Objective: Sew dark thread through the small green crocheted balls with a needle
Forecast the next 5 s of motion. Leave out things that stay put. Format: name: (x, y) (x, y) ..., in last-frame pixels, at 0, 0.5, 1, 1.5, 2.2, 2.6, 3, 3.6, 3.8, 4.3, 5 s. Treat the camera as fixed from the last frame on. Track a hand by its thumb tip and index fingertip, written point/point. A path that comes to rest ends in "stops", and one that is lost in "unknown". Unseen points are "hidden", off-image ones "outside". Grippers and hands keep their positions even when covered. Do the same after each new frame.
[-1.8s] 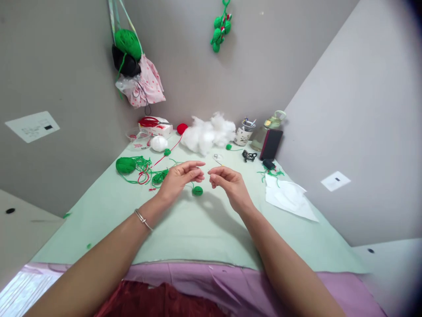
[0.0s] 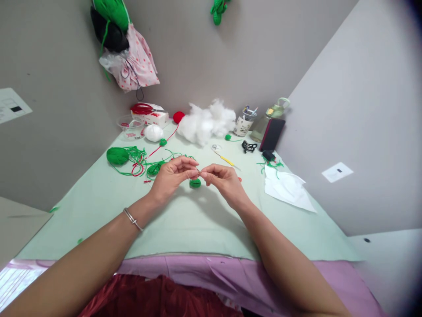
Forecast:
left hand: (199, 171)/(197, 166) (200, 171)/(197, 166) (200, 173)/(197, 166) (201, 175)/(198, 166) (200, 172)/(197, 172) (198, 171)/(197, 174) (199, 172)/(197, 175) (201, 173)/(201, 176) (197, 166)/(202, 170) (202, 174)/(199, 177) (191, 159)/(194, 162)
right hand: (200, 173)/(201, 179) (200, 173)/(202, 179) (200, 174)/(201, 179) (201, 173)/(203, 179) (203, 173)/(203, 177) (202, 173)/(203, 178) (201, 173)/(203, 179) (202, 174)/(202, 175) (205, 172)/(205, 176) (210, 167)/(210, 170) (215, 162)/(216, 166)

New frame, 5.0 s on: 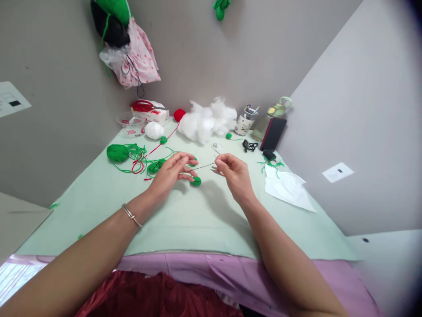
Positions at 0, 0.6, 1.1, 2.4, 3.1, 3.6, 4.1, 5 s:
needle with dark thread: (206, 166) (203, 171) (205, 168) (201, 170) stops
left hand: (191, 156)/(195, 160) (207, 176)/(205, 171) (198, 167)/(197, 172) (199, 166)/(200, 160) (199, 167)/(198, 162) stops
right hand: (215, 160)/(217, 164) (205, 168)/(206, 174) (207, 165)/(209, 170) (201, 170)/(204, 175) stops

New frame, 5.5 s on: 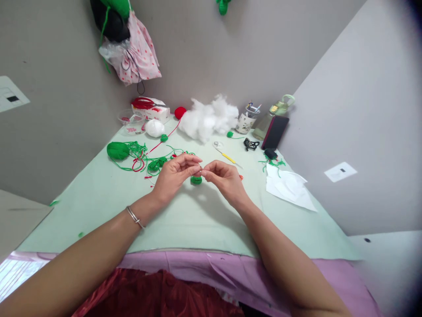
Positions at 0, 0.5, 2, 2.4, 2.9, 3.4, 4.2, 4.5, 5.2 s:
needle with dark thread: (201, 170) (201, 171) (202, 178) (200, 178) (202, 172) (207, 164) (210, 166) (213, 166) (219, 172)
left hand: (202, 167)/(201, 163) (203, 169)/(201, 169) (203, 170)/(201, 173) (201, 166)/(197, 169) (198, 161)/(196, 161) (197, 162)/(201, 165) (204, 170)/(207, 177) (203, 171)/(203, 177) (200, 165)/(199, 170)
right hand: (200, 172)/(204, 175) (200, 173)/(204, 177) (202, 181)/(204, 186) (202, 180)/(202, 185) (205, 173)/(205, 178) (212, 162)/(209, 167) (221, 157)/(222, 161) (230, 151)/(230, 158) (227, 152)/(227, 159)

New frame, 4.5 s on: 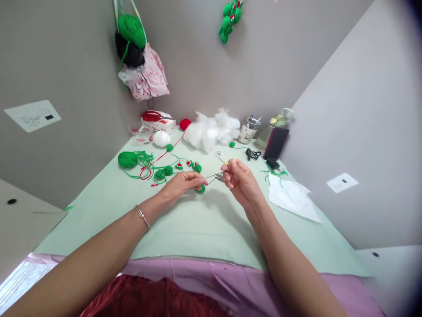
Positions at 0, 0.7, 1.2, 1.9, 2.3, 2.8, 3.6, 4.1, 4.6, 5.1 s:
needle with dark thread: (216, 175) (222, 181) (217, 186) (218, 184) (208, 177) (199, 184) (208, 189) (206, 182) (213, 178) (229, 175)
left hand: (207, 180)/(206, 185) (203, 174)/(202, 179) (214, 199)/(214, 194) (215, 194)/(212, 198) (200, 170)/(198, 176) (204, 178)/(204, 181) (207, 189)/(198, 186) (202, 178)/(195, 179) (198, 172)/(190, 168) (203, 179)/(201, 178)
right hand: (231, 162)/(231, 169) (229, 163)/(229, 169) (227, 165)/(225, 172) (232, 162)/(231, 169) (210, 177)/(211, 180) (203, 188)/(200, 194) (210, 183)/(210, 189) (210, 182)/(209, 189) (216, 173)/(216, 179) (241, 157)/(239, 160)

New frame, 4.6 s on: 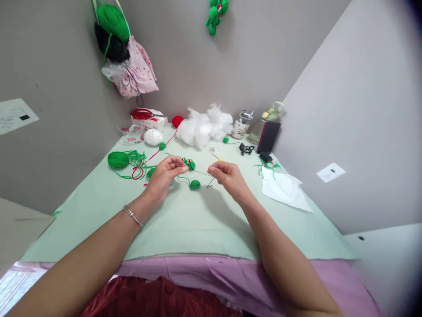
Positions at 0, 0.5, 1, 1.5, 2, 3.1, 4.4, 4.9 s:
small green crocheted ball: (194, 185) (194, 185) (195, 171) (190, 167) (190, 172) (196, 167) (192, 174) (193, 178)
needle with dark thread: (206, 174) (221, 170) (221, 170) (207, 182) (205, 186) (207, 185) (203, 189) (208, 193)
left hand: (190, 168)/(182, 165) (196, 176)/(194, 174) (196, 175)/(195, 169) (187, 163)/(193, 165) (192, 165)/(192, 173) (194, 167)/(188, 173) (199, 180)/(201, 170) (201, 184)/(202, 174)
right hand: (209, 169)/(209, 175) (233, 151)/(231, 154) (227, 155)/(227, 156) (204, 173)/(202, 176) (204, 178)/(200, 182) (203, 172)/(204, 176) (201, 176)/(202, 180) (206, 180)/(206, 181)

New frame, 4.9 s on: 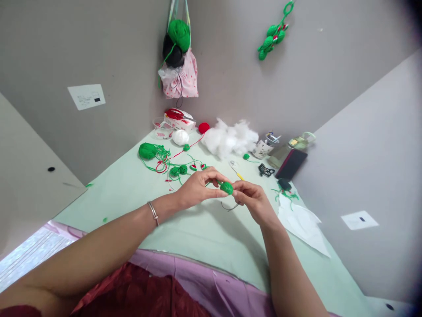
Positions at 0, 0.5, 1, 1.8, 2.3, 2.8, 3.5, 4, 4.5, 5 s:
small green crocheted ball: (227, 188) (226, 190) (227, 186) (226, 188) (222, 193) (221, 202) (224, 189) (217, 187) (219, 190) (218, 181)
needle with dark thread: (231, 205) (223, 205) (225, 206) (219, 204) (224, 190) (252, 190) (238, 185) (234, 187) (241, 180) (227, 203)
left hand: (229, 195)/(230, 186) (227, 197)/(229, 191) (230, 191)/(231, 185) (227, 195)/(231, 188) (221, 200)/(225, 197) (223, 201)/(224, 203) (227, 195)/(227, 186) (224, 187)/(217, 186) (221, 197)/(221, 187) (224, 188)/(215, 177)
right hand: (232, 192)/(229, 193) (228, 193)/(226, 195) (230, 193)/(230, 195) (228, 192)/(224, 180) (230, 186)/(229, 190) (269, 172)/(271, 178) (247, 180)/(244, 177) (241, 180)/(238, 181) (250, 177)/(246, 178) (234, 205)/(230, 208)

